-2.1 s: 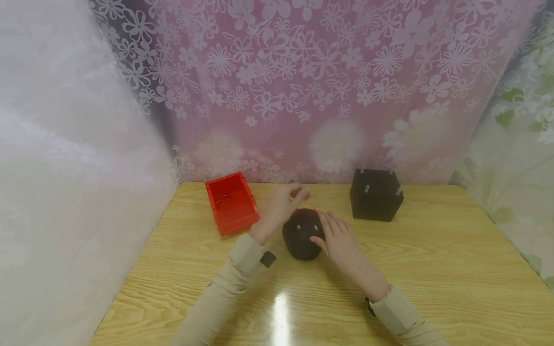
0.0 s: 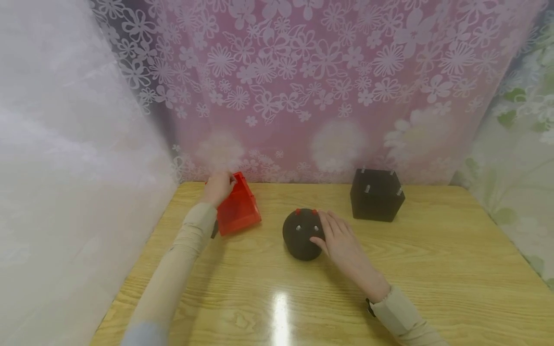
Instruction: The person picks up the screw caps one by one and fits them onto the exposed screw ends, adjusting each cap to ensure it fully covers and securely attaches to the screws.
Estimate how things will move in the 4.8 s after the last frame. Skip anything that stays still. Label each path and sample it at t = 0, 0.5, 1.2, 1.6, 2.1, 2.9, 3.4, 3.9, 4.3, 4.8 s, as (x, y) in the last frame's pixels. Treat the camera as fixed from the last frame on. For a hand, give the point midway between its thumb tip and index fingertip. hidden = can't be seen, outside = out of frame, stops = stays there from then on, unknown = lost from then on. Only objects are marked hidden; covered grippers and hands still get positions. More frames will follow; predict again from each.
red screw cap: hidden hidden hidden hidden hidden (249, 196) (258, 202) (276, 207) (285, 209) (293, 215)
left hand: (242, 183) (238, 191) (240, 191) (238, 192) (239, 193) (255, 198) (265, 202) (281, 205) (290, 209) (301, 213)

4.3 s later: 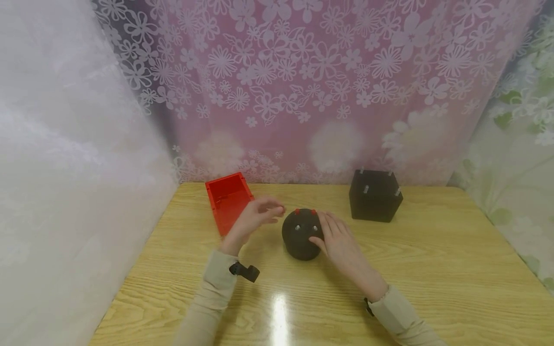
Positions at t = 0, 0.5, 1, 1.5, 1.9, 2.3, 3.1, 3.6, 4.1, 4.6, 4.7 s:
red screw cap: (284, 209) (292, 215) (295, 217) (297, 222) (299, 223) stops
left hand: (290, 209) (300, 213) (303, 216) (304, 221) (305, 223) (305, 225) (291, 207) (278, 207) (254, 186) (242, 181) (240, 187)

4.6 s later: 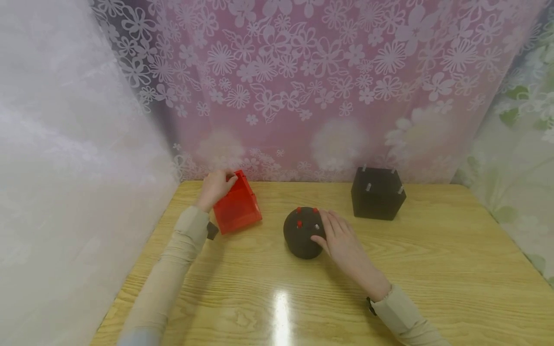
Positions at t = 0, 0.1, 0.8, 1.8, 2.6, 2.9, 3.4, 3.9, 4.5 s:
red screw cap: hidden hidden hidden hidden hidden hidden (241, 198) (251, 194) (264, 195)
left hand: (244, 179) (241, 185) (234, 192) (237, 193) (241, 195) (242, 198) (248, 197) (257, 195) (271, 194)

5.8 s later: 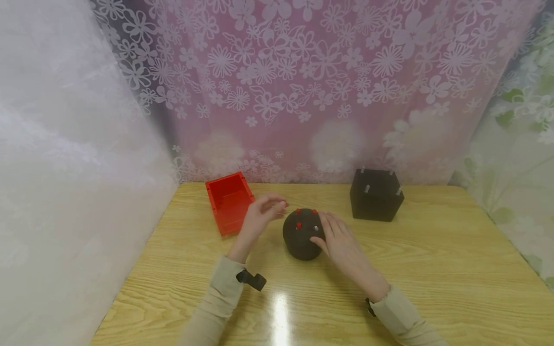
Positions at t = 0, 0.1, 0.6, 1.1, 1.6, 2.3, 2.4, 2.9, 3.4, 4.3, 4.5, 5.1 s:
red screw cap: (287, 204) (290, 205) (298, 208) (309, 213) (317, 221) (318, 225) (318, 225) (317, 225) (312, 223) stops
left hand: (292, 202) (295, 203) (305, 207) (315, 211) (324, 220) (324, 224) (324, 225) (323, 225) (317, 216) (301, 214) (300, 218) (302, 226)

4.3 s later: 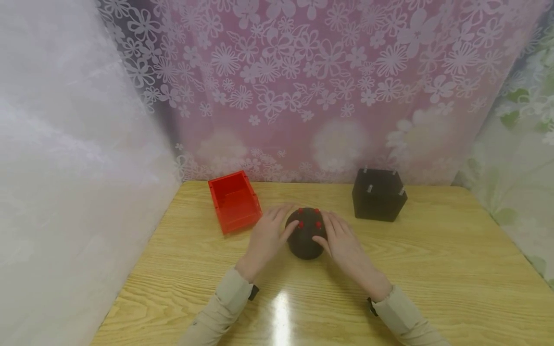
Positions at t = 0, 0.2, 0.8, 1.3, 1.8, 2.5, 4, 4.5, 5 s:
round black block with screws: (306, 234) (305, 234) (307, 233) (307, 233) (308, 232) (307, 230) (305, 217) (305, 213) (304, 209)
left hand: (303, 213) (303, 217) (304, 225) (305, 228) (305, 228) (304, 224) (303, 212) (302, 207) (301, 203)
right hand: (323, 225) (323, 224) (326, 229) (325, 231) (325, 231) (324, 227) (320, 215) (320, 211) (319, 206)

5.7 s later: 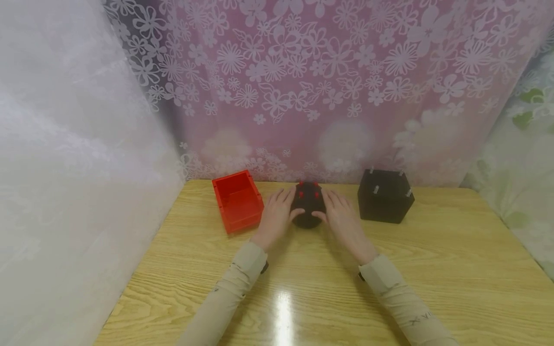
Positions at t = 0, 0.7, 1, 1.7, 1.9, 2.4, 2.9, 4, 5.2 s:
left hand: (306, 199) (305, 193) (305, 191) (302, 189) (304, 191) (328, 193) (359, 183) (382, 187) (380, 191)
right hand: (323, 202) (322, 196) (322, 194) (327, 193) (331, 196) (353, 199) (395, 185) (405, 192) (404, 196)

